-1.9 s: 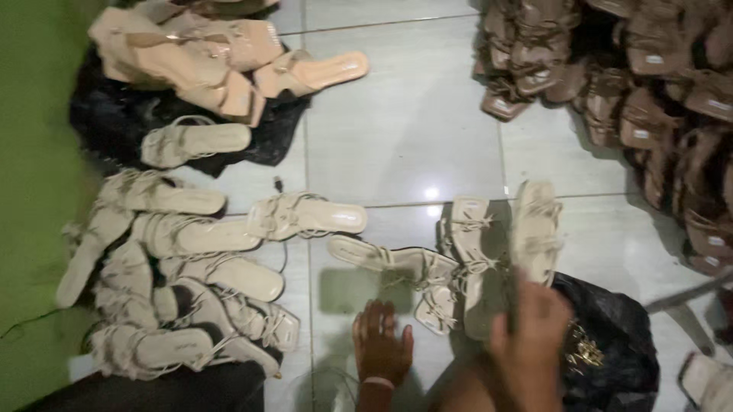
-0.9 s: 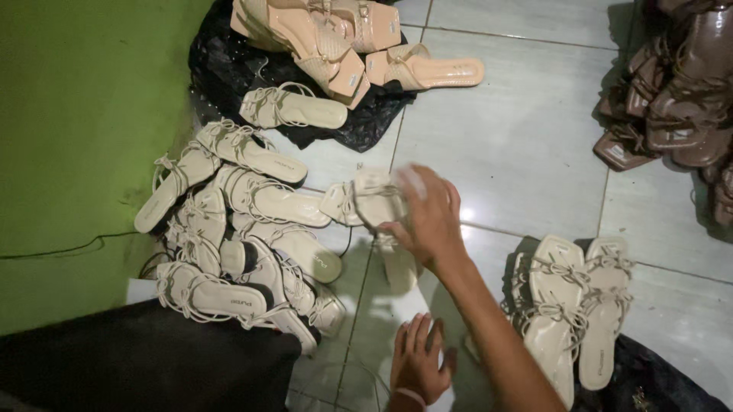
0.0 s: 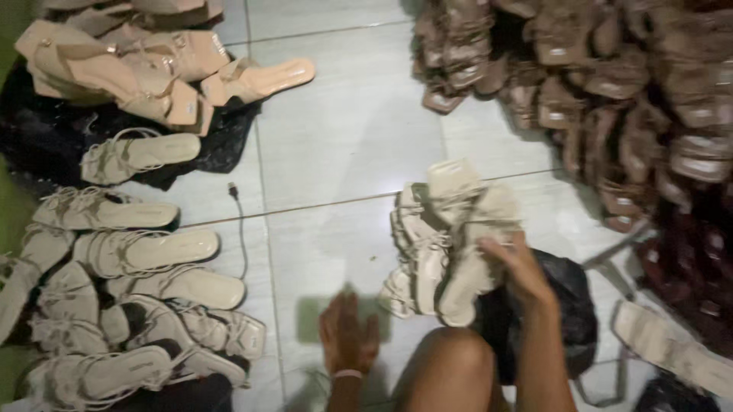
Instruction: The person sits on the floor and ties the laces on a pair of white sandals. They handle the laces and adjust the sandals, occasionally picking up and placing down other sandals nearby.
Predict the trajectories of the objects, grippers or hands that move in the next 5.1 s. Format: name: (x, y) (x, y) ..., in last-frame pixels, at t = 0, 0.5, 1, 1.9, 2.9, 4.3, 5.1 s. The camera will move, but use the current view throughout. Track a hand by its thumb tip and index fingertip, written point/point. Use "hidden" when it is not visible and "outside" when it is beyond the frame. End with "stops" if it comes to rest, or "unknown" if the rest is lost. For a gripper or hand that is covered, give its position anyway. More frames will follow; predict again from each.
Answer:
stack of cream strappy sandals: (429, 246) (464, 259) outside outside outside stops
cream strappy sandal: (479, 252) (456, 256) (655, 392) hidden hidden hidden hidden
cream strappy sandal: (452, 206) (425, 230) (582, 338) hidden hidden hidden hidden
left hand: (371, 316)/(351, 293) (439, 230)/(404, 222) outside/(690, 411) outside outside outside outside
right hand: (486, 243)/(484, 228) (476, 267)/(484, 256) outside outside outside outside outside

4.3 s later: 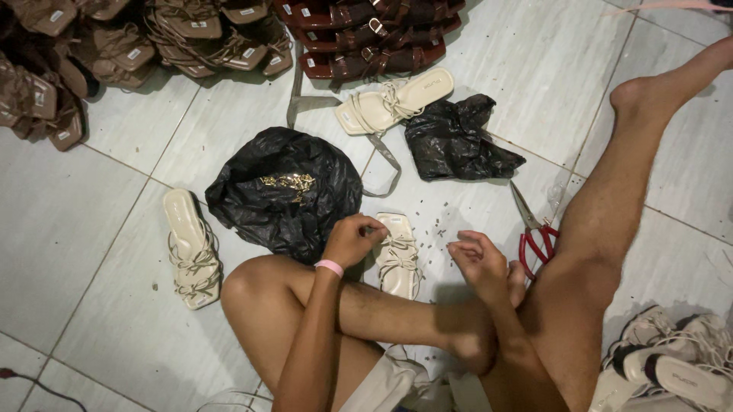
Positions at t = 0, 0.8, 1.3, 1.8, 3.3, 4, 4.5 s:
left hand: (384, 233)/(383, 229) (383, 233)/(382, 229) (382, 234)/(380, 229) (380, 234)/(376, 227) (374, 228)/(375, 225) (292, 202)/(297, 204) (315, 210)/(315, 205)
right hand: (657, 77)/(676, 67) (683, 41)/(702, 31) (647, 37)/(670, 26) (590, 66)/(616, 51) (388, 231)/(404, 213) (393, 229)/(404, 214) (402, 225)/(411, 213)

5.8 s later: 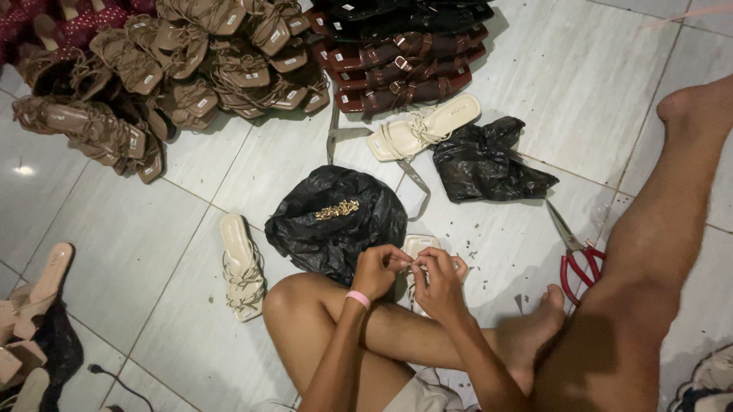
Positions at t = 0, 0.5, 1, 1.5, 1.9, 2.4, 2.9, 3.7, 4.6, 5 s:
right hand: (416, 267)/(417, 262) (415, 267)/(418, 263) (415, 267)/(419, 263) (415, 266)/(418, 262) (416, 264)/(420, 259) (415, 264)/(420, 260) (415, 267)/(419, 264) (416, 270)/(421, 268) (491, 219)/(512, 205) (552, 168)/(554, 168)

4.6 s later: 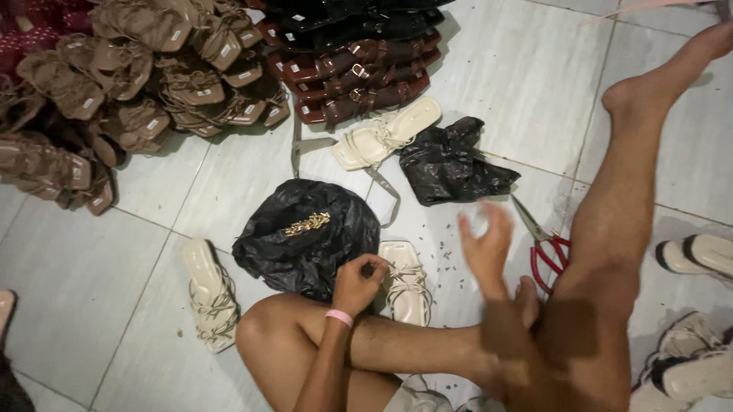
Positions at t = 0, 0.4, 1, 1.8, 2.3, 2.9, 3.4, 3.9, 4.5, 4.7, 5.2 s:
left hand: (384, 265)/(384, 264) (381, 264)/(381, 262) (379, 266)/(380, 262) (364, 259)/(364, 256) (368, 260)/(363, 258) (370, 259)/(371, 256) (381, 265)/(380, 261) stops
right hand: (461, 219)/(480, 203) (513, 164)/(515, 164) outside (681, 38)/(707, 25) (626, 62)/(652, 45) (600, 81)/(622, 65) (618, 57)/(639, 44) (631, 34)/(653, 22) (612, 55)/(630, 45) (605, 68)/(623, 57) (611, 52)/(626, 43)

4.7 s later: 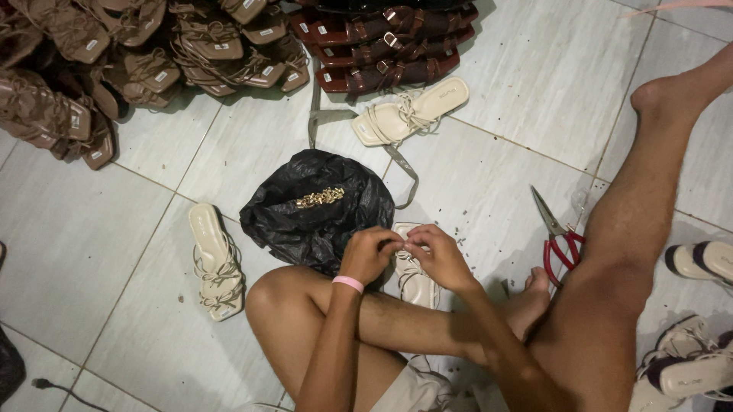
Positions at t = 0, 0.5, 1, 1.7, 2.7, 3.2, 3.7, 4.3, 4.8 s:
right hand: (668, 60)/(686, 50) (677, 43)/(692, 36) (675, 44)/(687, 37) (595, 94)/(603, 88) (410, 251)/(413, 247) stops

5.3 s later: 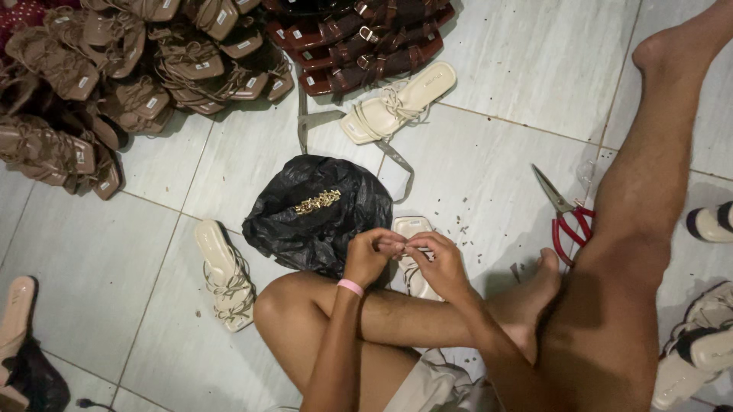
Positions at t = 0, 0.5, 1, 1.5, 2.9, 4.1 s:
right hand: (407, 251)/(410, 244) (408, 251)/(410, 245) (408, 253)/(412, 244) (408, 253)/(412, 246) (409, 251)/(414, 242) (485, 247)/(494, 231)

